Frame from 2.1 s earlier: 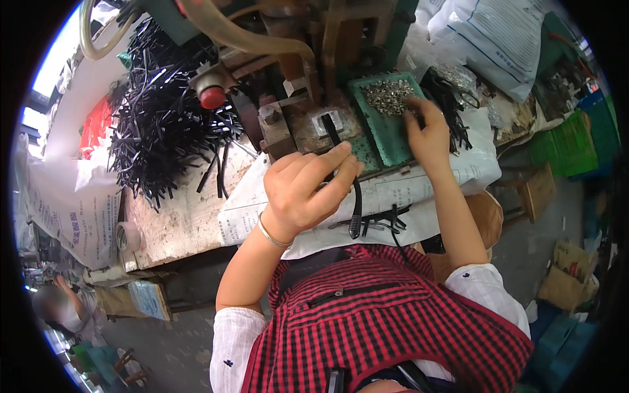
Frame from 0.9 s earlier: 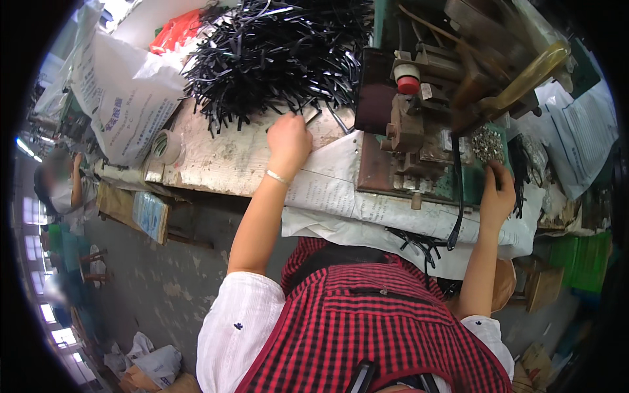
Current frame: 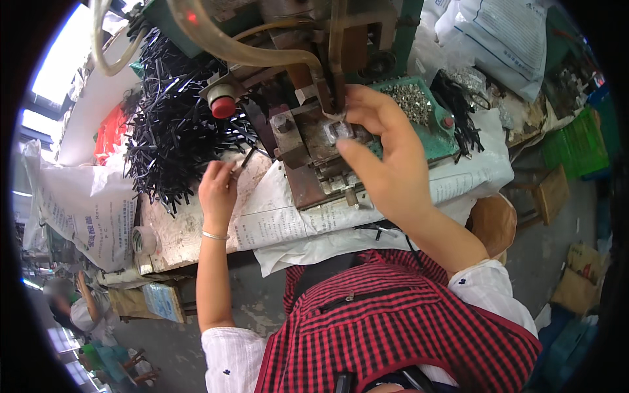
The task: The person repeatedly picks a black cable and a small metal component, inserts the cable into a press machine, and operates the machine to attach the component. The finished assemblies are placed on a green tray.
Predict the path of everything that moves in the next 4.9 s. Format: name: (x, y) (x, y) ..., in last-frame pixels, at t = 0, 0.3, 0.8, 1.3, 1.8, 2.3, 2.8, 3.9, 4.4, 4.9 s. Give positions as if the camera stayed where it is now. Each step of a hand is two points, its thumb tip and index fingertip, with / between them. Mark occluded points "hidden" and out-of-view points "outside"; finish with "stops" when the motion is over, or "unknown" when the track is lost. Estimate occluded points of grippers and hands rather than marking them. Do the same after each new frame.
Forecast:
black plastic eyeglass temple: (243, 162) (350, 194) (361, 173) (363, 177) (365, 176) (365, 176) (365, 176) hidden hidden hidden
black plastic eyeglass temple: hidden hidden hidden hidden hidden hidden (230, 165) (369, 178) stops
left hand: (234, 172)/(235, 162) (333, 187)/(348, 171) (350, 153)/(384, 162) (354, 155)/(385, 165) (239, 169)/(232, 166) (253, 120)/(255, 111) (219, 158)/(231, 157) (357, 188)/(360, 176) (232, 130)/(197, 122) (230, 173)/(227, 178)
right hand: (344, 136)/(348, 94) (407, 133)/(400, 122) (412, 131)/(406, 123) (419, 141)/(421, 136) (422, 128)/(422, 123) (415, 118)/(413, 111) (356, 116)/(360, 98) (422, 136)/(426, 133) (422, 121)/(421, 112) (424, 133)/(422, 126)

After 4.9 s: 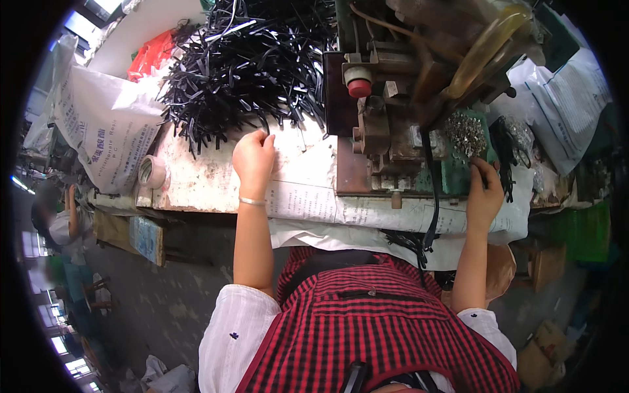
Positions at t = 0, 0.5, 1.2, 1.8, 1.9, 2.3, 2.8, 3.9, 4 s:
black plastic eyeglass temple: (264, 126) (289, 120) (437, 195) (436, 190) (436, 190) (436, 190) (436, 190) hidden hidden
left hand: (271, 133)/(265, 137) (299, 113)/(298, 112) (430, 184)/(437, 183) (310, 139)/(305, 128) (298, 126)/(287, 121) (272, 131)/(266, 129) (297, 102)/(287, 106) (435, 195)/(433, 189) (435, 193)/(432, 189)
right hand: (473, 166)/(473, 159) (432, 126)/(446, 107) (487, 157)/(494, 143) (472, 171)/(473, 168) (471, 161)/(472, 156) (473, 157)/(473, 149) (454, 144)/(454, 135) (475, 164)/(473, 152) (480, 161)/(479, 149)

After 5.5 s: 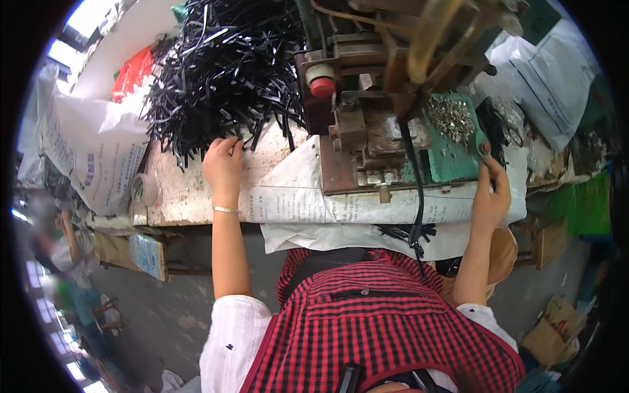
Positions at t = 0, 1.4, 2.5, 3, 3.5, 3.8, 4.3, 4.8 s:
black plastic eyeglass temple: hidden hidden hidden (266, 109) (240, 132) (388, 210) (225, 115) (243, 76)
left hand: (240, 141)/(235, 139) (420, 192)/(422, 187) (260, 124)/(253, 125) (257, 117)/(263, 107) (251, 126)/(278, 93) (407, 198)/(413, 182) (240, 79)/(275, 61) (304, 61)/(316, 43)
right hand: (483, 167)/(485, 159) (471, 148)/(474, 132) (448, 130)/(447, 123) (433, 119)/(434, 109) (406, 115)/(423, 85) (402, 136)/(418, 86) (431, 121)/(445, 99) (448, 153)/(451, 150)

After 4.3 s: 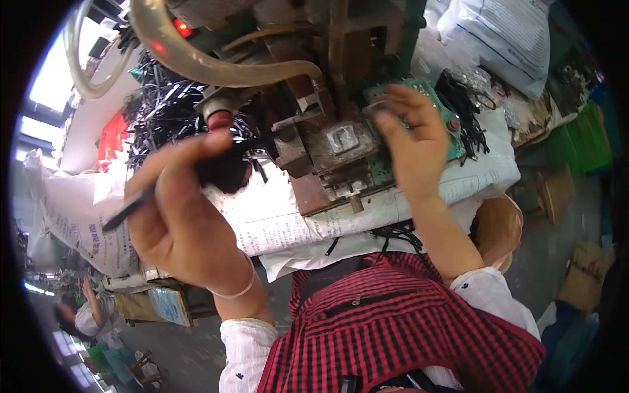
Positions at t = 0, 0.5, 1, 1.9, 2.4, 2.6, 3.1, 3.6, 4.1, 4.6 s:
black plastic eyeglass temple: (182, 177) (184, 153) (180, 190) (199, 175) (196, 144) (273, 216) (368, 182) (374, 184) stops
black plastic eyeglass temple: hidden hidden hidden hidden hidden hidden hidden hidden (236, 144) (215, 162)
left hand: (163, 165)/(188, 136) (203, 132)/(216, 105) (163, 184)/(174, 170) (169, 173)/(184, 156) (209, 125)/(210, 108) (313, 175)/(307, 163) (373, 187)/(377, 181) (241, 167)/(238, 160) (225, 132)/(225, 121) (224, 153)/(227, 152)
right hand: (382, 120)/(391, 94) (419, 143)/(422, 139) (449, 139)/(448, 130) (400, 119)/(393, 108) (340, 134)/(355, 93) (362, 150)/(359, 96) (426, 138)/(428, 132) (430, 130)/(431, 121) (414, 122)/(410, 115) (424, 141)/(421, 132)

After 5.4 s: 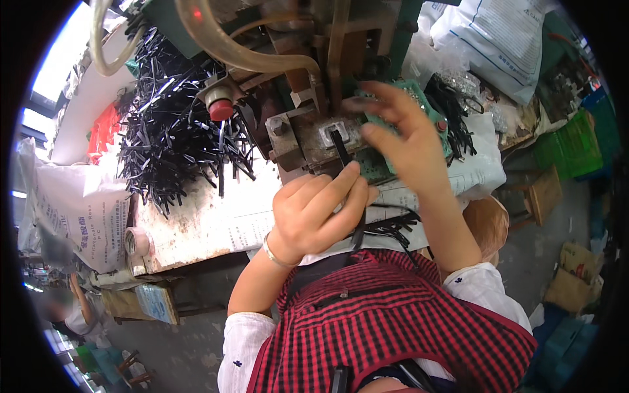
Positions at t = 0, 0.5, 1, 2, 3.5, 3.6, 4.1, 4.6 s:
black plastic eyeglass temple: hidden hidden hidden (238, 161) (382, 196) stops
black plastic eyeglass temple: hidden hidden hidden hidden hidden hidden (201, 185) (217, 175)
left hand: (365, 192)/(357, 185) (356, 193)/(357, 182) (241, 172)/(230, 178) (234, 153)/(236, 154) (213, 161)/(207, 153) (241, 146)/(236, 139) (207, 190)/(195, 172) (224, 170)/(226, 169)
right hand: (372, 131)/(375, 88) (399, 133)/(404, 130) (406, 126)/(405, 120) (350, 117)/(356, 94) (413, 124)/(408, 115) (402, 119)/(398, 112) (442, 161)/(444, 153) (344, 128)/(349, 108)

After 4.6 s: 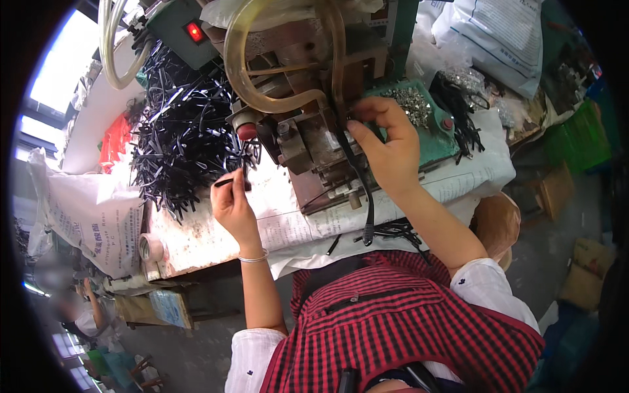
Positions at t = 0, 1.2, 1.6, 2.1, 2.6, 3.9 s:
black plastic eyeglass temple: (231, 181) (366, 184) (366, 184) (366, 184) (366, 184) hidden
black plastic eyeglass temple: hidden hidden hidden (258, 181) (232, 175) (401, 167)
left hand: (238, 176)/(239, 175) (343, 222)/(345, 205) (209, 151)/(207, 145) (257, 174)/(257, 168) (223, 178)/(236, 157) (203, 206)/(200, 199)
right hand: (352, 131)/(356, 112) (409, 133)/(411, 130) (418, 141)/(419, 136) (422, 132)/(420, 127) (360, 122)/(360, 104) (425, 136)/(425, 132)

